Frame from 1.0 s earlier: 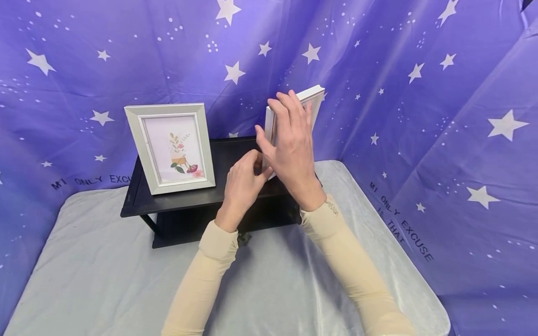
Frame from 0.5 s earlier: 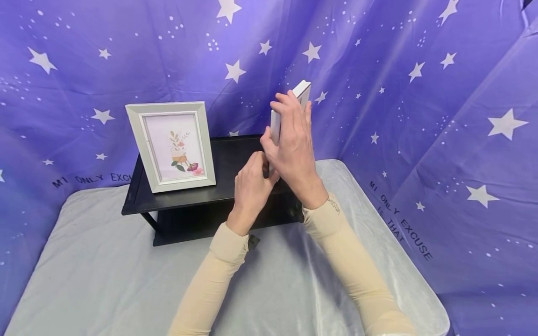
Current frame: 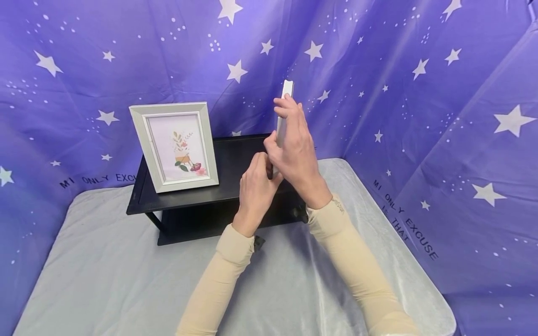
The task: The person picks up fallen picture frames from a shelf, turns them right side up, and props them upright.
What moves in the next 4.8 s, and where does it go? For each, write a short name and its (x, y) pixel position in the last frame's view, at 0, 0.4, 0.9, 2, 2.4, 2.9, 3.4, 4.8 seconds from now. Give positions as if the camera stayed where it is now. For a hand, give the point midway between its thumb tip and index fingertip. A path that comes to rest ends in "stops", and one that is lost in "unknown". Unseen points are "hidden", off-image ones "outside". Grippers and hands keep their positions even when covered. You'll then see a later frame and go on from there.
white picture frame with pink flower photo: (284, 129) (284, 129) (283, 128) (283, 129) (283, 129) (281, 130) (277, 130) (266, 132)
left hand: (280, 169) (284, 167) (285, 165) (278, 153) (279, 155) (272, 154) (264, 151) (254, 153)
right hand: (280, 120) (283, 120) (281, 120) (282, 120) (282, 120) (279, 120) (275, 121) (261, 129)

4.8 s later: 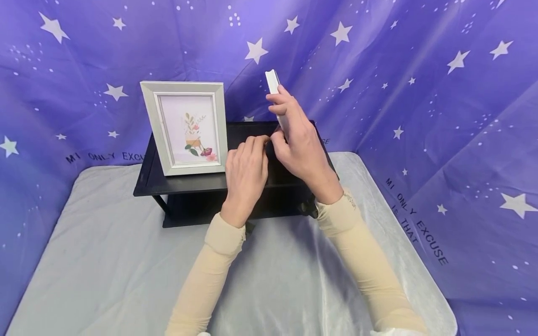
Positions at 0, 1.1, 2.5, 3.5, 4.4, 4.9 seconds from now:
left hand: (269, 143) (269, 134) (294, 143) (282, 138) (273, 132) (272, 130)
right hand: (281, 118) (308, 82) (296, 105) (309, 112) (319, 121) (322, 129)

